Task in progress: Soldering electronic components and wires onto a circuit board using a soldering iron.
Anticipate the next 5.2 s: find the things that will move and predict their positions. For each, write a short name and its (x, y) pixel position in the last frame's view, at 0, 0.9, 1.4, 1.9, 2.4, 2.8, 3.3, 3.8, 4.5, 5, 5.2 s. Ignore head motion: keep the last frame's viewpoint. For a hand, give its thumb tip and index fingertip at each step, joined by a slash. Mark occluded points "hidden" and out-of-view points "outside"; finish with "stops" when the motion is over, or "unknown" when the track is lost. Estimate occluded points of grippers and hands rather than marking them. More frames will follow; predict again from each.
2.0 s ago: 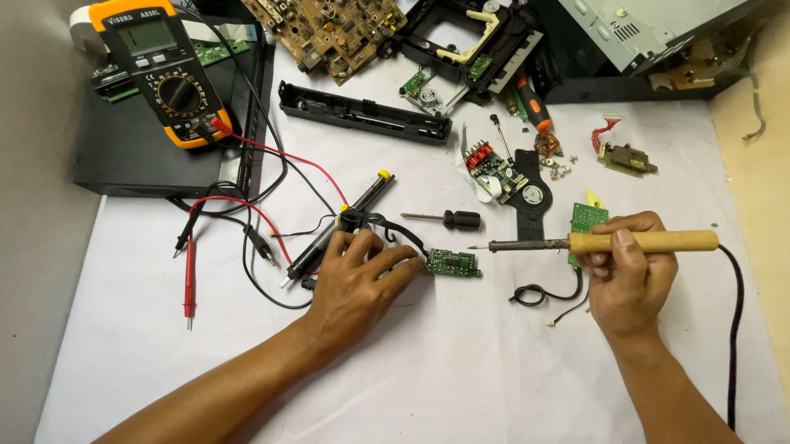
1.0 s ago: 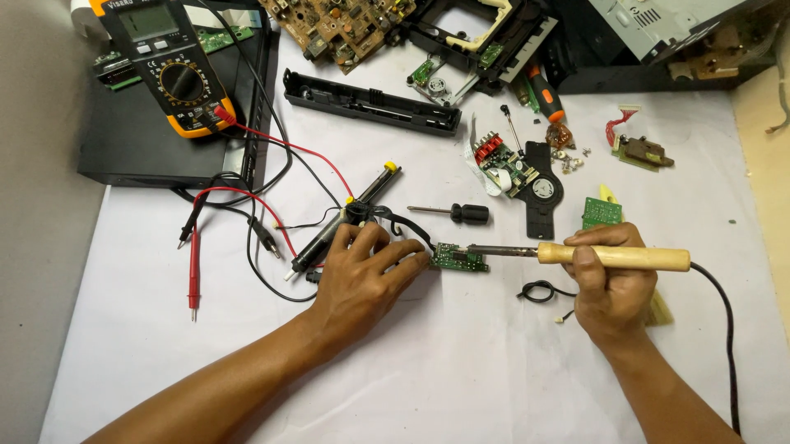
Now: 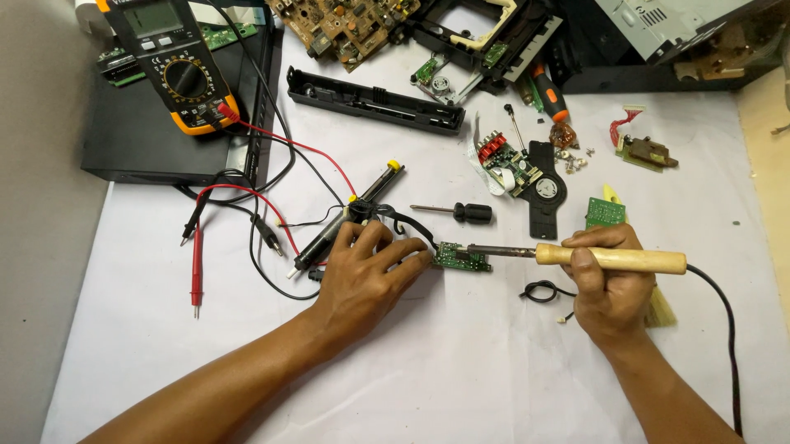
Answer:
wooden-handled soldering iron: (565, 255) (563, 264) (573, 240) (566, 236) (565, 237) (562, 235) (562, 232) stops
right hand: (582, 249)/(579, 247) (578, 260)/(574, 252) (590, 230)/(581, 237) (583, 223)/(576, 233) (582, 224)/(576, 234) (580, 222)/(572, 233) (581, 222)/(566, 232) (576, 217)/(563, 224) (576, 217)/(564, 224) (578, 211)/(564, 219) (577, 211)/(579, 224)

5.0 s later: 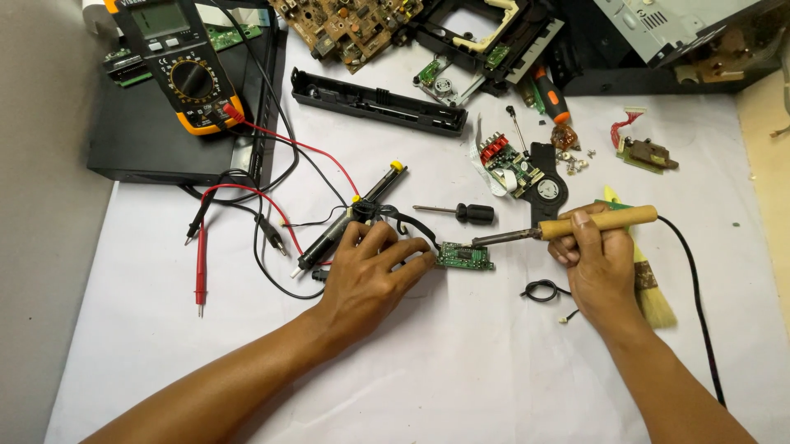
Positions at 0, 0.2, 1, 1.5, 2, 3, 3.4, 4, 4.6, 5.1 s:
wooden-handled soldering iron: (562, 227) (562, 228) (563, 230) (563, 231) (562, 232) (564, 232) (569, 230) (582, 251) (572, 252) (569, 260)
right hand: (579, 212)/(565, 220) (578, 212)/(580, 225) (580, 215)/(566, 222) (577, 220)/(565, 226) (575, 221)/(563, 225) (574, 219)/(564, 224) (586, 215)/(571, 222) (602, 239)/(602, 247) (587, 243)/(589, 246) (584, 253)/(585, 251)

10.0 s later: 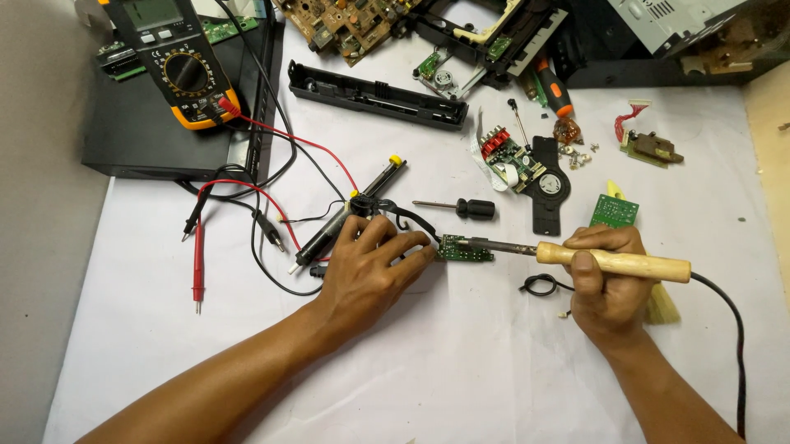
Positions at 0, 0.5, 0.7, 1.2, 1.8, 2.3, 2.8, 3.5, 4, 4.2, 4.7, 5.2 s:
wooden-handled soldering iron: (567, 255) (565, 255) (568, 255) (581, 253) (612, 228) (619, 228) (612, 225) (605, 226) (607, 230) (615, 234) (591, 258) (580, 258)
thin solder wire: hidden hidden hidden hidden hidden (415, 296) (417, 294) (432, 296) (426, 260) (429, 262) (439, 237) (445, 249)
left hand: (430, 249)/(431, 248) (430, 247)/(431, 248) (429, 246)/(430, 247) (431, 248)/(431, 247) (428, 246)/(429, 246) (417, 308)/(403, 287) (401, 279)/(407, 278) (420, 293)/(420, 288) (411, 261)/(413, 273) (415, 271)/(422, 263) (387, 247)/(428, 232) (427, 252)/(426, 248)
right hand: (584, 251)/(583, 247) (582, 252)/(582, 245) (585, 251)/(585, 246) (601, 249)/(598, 244) (645, 218)/(625, 229) (655, 218)/(634, 227) (647, 216)/(627, 223) (638, 218)/(616, 223) (632, 239)/(621, 226) (641, 236)/(638, 231) (617, 256)/(621, 250) (604, 256)/(608, 252)

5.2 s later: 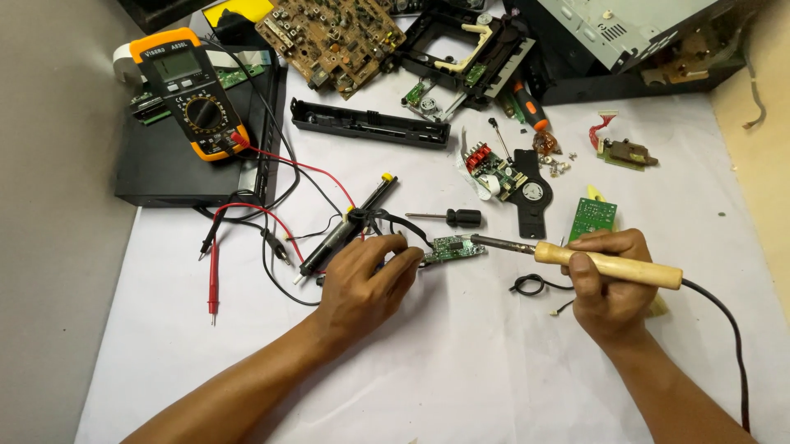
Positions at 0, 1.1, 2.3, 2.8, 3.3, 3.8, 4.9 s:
wooden-handled soldering iron: (563, 257) (553, 260) (543, 270) stops
left hand: (416, 255)/(415, 251) (426, 242)/(423, 245) (431, 246)/(431, 247) stops
right hand: (584, 253)/(589, 249) (563, 255)/(567, 251) (546, 268)/(556, 259) (545, 272)/(555, 260) stops

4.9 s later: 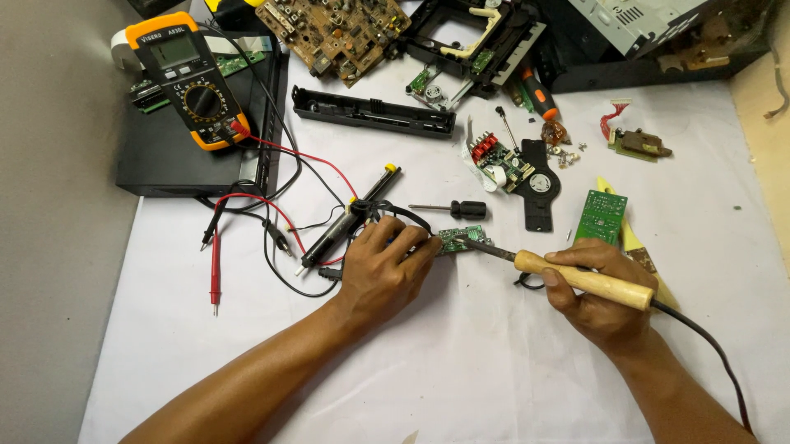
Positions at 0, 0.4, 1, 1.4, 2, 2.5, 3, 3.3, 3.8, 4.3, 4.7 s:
wooden-handled soldering iron: (546, 269) (545, 269) (546, 269) (546, 269) (548, 269) (549, 270) (566, 262) (577, 253) (572, 257) (572, 257) (568, 265)
thin solder wire: (446, 241) (445, 241) (444, 240) (442, 237) (426, 250) (436, 267) (431, 257) (417, 256) (440, 256) (429, 253) (442, 251)
left hand: (433, 238)/(437, 239) (435, 239)/(436, 239) (432, 237)/(433, 238) (433, 233)/(428, 238) (412, 255)/(408, 244) (417, 288)/(427, 282) (418, 263)/(417, 265) (413, 260)/(410, 260) (423, 266)/(427, 260) (413, 256)/(409, 255) (425, 256)/(419, 262)
right hand: (549, 269)/(560, 257) (547, 269)/(560, 256) (548, 271)/(561, 259) (548, 271)/(560, 259) (550, 271)/(564, 258) (552, 270)/(565, 260) (579, 265)/(591, 252) (591, 253)/(606, 244) (585, 257)/(596, 248) (586, 259)/(596, 248) (582, 261)/(588, 257)

